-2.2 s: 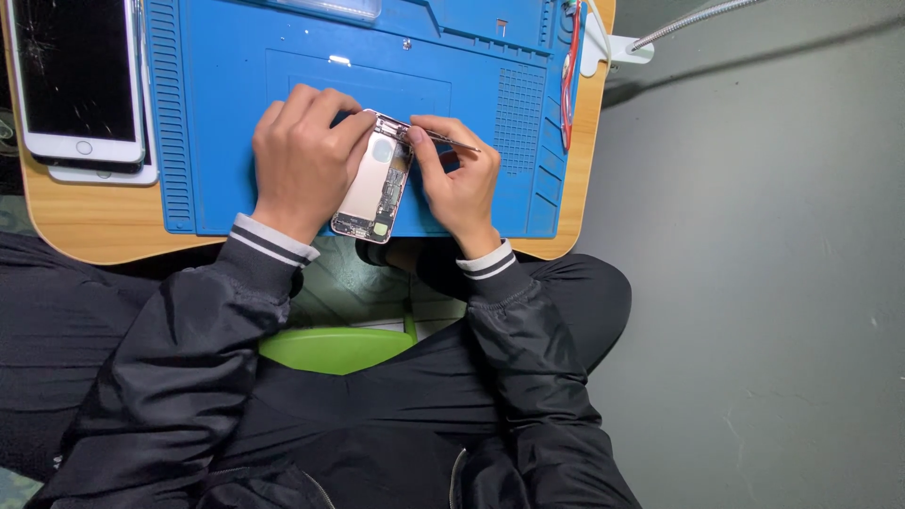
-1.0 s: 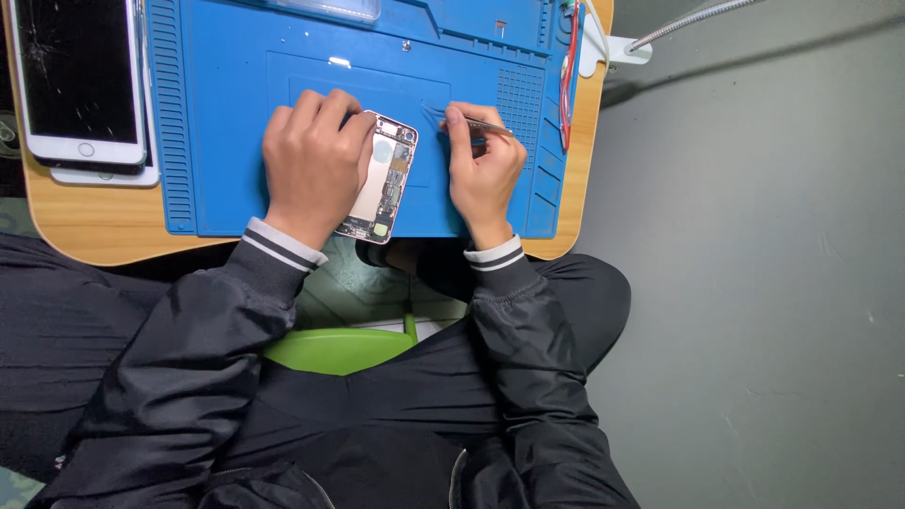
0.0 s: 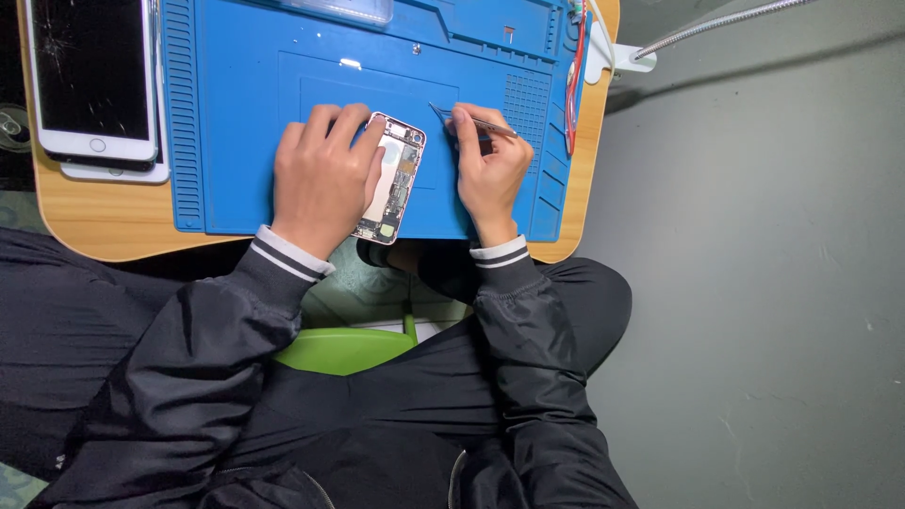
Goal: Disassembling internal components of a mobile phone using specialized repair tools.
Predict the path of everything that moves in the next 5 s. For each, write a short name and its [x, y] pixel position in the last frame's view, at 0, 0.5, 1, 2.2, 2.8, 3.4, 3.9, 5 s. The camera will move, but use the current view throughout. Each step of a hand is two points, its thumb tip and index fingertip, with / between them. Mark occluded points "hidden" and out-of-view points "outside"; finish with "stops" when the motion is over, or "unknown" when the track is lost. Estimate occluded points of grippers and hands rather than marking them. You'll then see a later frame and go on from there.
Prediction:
metal tweezers: [477, 122] [479, 122] [474, 129] [489, 121] [482, 91] stops
blue precision screwdriver: hidden hidden hidden hidden hidden outside outside [434, 122]
left hand: [377, 141]/[381, 121] [377, 142]/[379, 123] [372, 132]/[376, 124] [375, 125]/[372, 125] [373, 121]/[373, 117] [371, 124]/[368, 117] [372, 119]/[368, 114] [382, 123]/[381, 120]
right hand: [461, 107]/[450, 109] [462, 107]/[451, 113] [455, 115]/[447, 118] [481, 106]/[474, 92] [452, 123]/[466, 93] outside outside [430, 116]/[420, 119]

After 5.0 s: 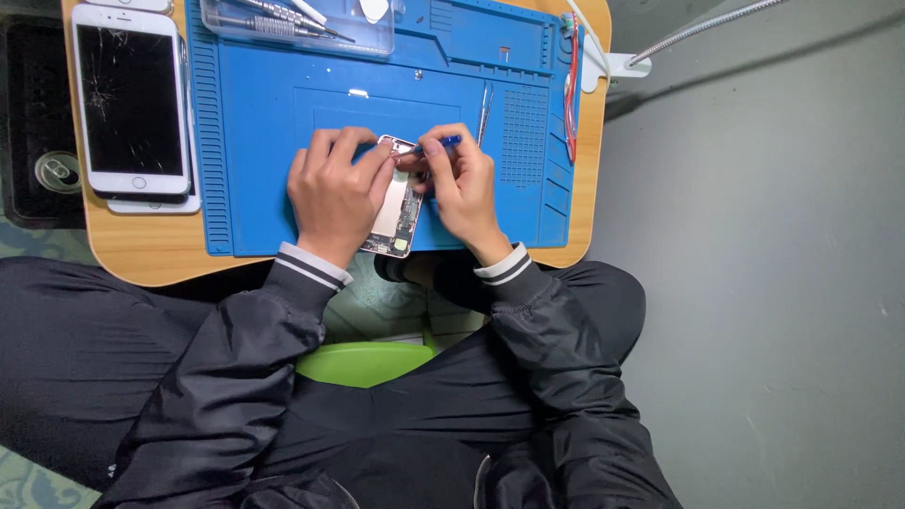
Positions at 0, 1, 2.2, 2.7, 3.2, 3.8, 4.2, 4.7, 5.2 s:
blue precision screwdriver: [436, 146] [433, 142] [434, 144] [434, 143] [436, 141] [418, 134] [413, 136] [419, 134] [422, 133]
right hand: [431, 141]/[423, 144] [431, 137]/[422, 141] [432, 139]/[423, 143] [433, 137]/[424, 141] [437, 137]/[427, 139] [405, 135]/[405, 134] [401, 138]/[401, 134] [405, 135]/[404, 135] [408, 134]/[408, 139]

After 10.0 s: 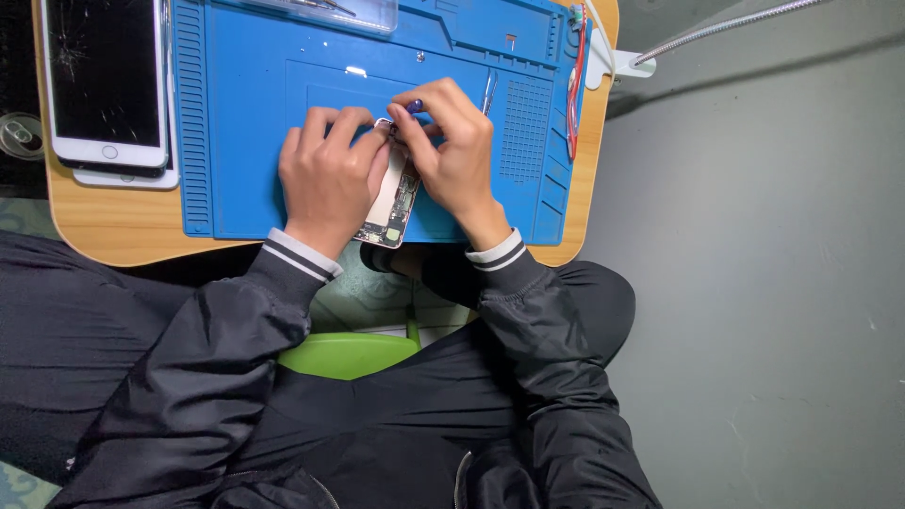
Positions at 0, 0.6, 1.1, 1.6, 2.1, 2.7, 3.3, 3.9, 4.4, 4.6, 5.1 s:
blue precision screwdriver: [409, 110] [397, 103] [397, 110] [395, 111] [395, 115] [444, 88] [426, 84] [368, 69] [387, 67] [438, 108] [447, 156]
left hand: [381, 138]/[380, 133] [382, 141]/[381, 133] [382, 143]/[382, 130] [382, 144]/[382, 131] [379, 143]/[381, 126] [379, 143]/[382, 126] [380, 148]/[382, 127] [377, 152]/[378, 131] [375, 153]/[375, 130] [379, 147]/[380, 134] [403, 171]/[407, 158]
right hand: [394, 111]/[394, 107] [398, 104]/[394, 72] [392, 102]/[393, 82] [396, 107]/[386, 71] [392, 111]/[387, 83] [427, 92]/[450, 51] [419, 85]/[418, 74] [367, 76]/[364, 52] [386, 74]/[384, 58] [447, 100]/[434, 102] [461, 148]/[449, 152]

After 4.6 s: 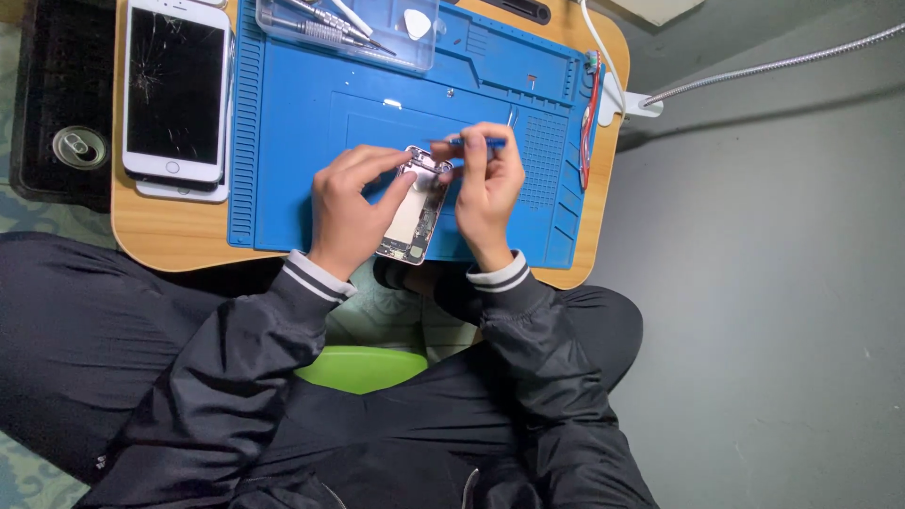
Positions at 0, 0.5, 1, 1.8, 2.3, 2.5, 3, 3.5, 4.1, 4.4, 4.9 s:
blue precision screwdriver: [468, 140] [471, 183] [474, 182] [479, 185] [479, 187] [475, 189] [469, 188] [470, 187] [461, 157] [453, 147] [445, 146]
left hand: [410, 173]/[412, 160] [431, 195]/[435, 183] [429, 187]/[433, 184] [432, 194]/[427, 190] [429, 193]/[426, 189] [429, 192]/[428, 188] [424, 190]/[426, 186] [423, 189]/[426, 185] [409, 177]/[402, 143] [398, 173]/[408, 155] [400, 173]/[410, 157]
right hand: [477, 133]/[464, 134] [485, 176]/[473, 179] [489, 174]/[477, 177] [492, 174]/[477, 179] [492, 178]/[479, 181] [486, 180]/[475, 185] [475, 181]/[463, 186] [473, 180]/[461, 187] [467, 149]/[457, 158] [442, 138]/[438, 145] [431, 141]/[431, 147]

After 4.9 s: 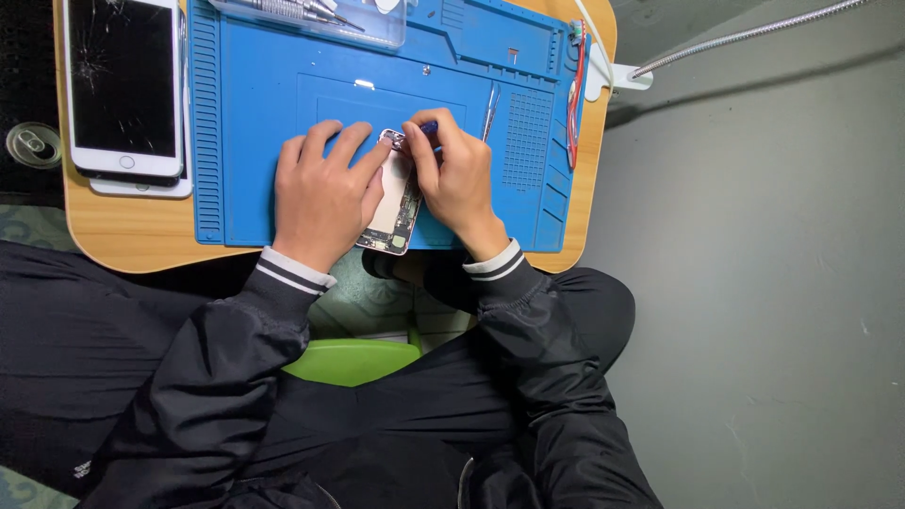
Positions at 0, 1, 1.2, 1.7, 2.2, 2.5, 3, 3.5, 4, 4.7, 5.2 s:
blue precision screwdriver: [423, 130] [413, 118] [404, 120] [401, 126] [403, 129] [403, 125] [402, 130] [398, 125] [450, 106] [368, 64] [361, 71]
left hand: [377, 160]/[388, 142] [378, 169]/[383, 139] [379, 171]/[384, 141] [380, 172]/[384, 152] [380, 175]/[384, 156] [380, 175]/[386, 154] [382, 168]/[388, 161] [381, 172]/[386, 148] [378, 173]/[384, 145] [378, 173]/[377, 152] [380, 174]/[378, 158]
right hand: [408, 125]/[409, 131] [389, 124]/[403, 75] [406, 126]/[392, 88] [401, 130]/[398, 107] [400, 126]/[400, 110] [404, 130]/[404, 105] [398, 126]/[400, 104] [394, 126]/[394, 100] [435, 106]/[451, 76] [358, 68]/[351, 51] [349, 73]/[348, 57]

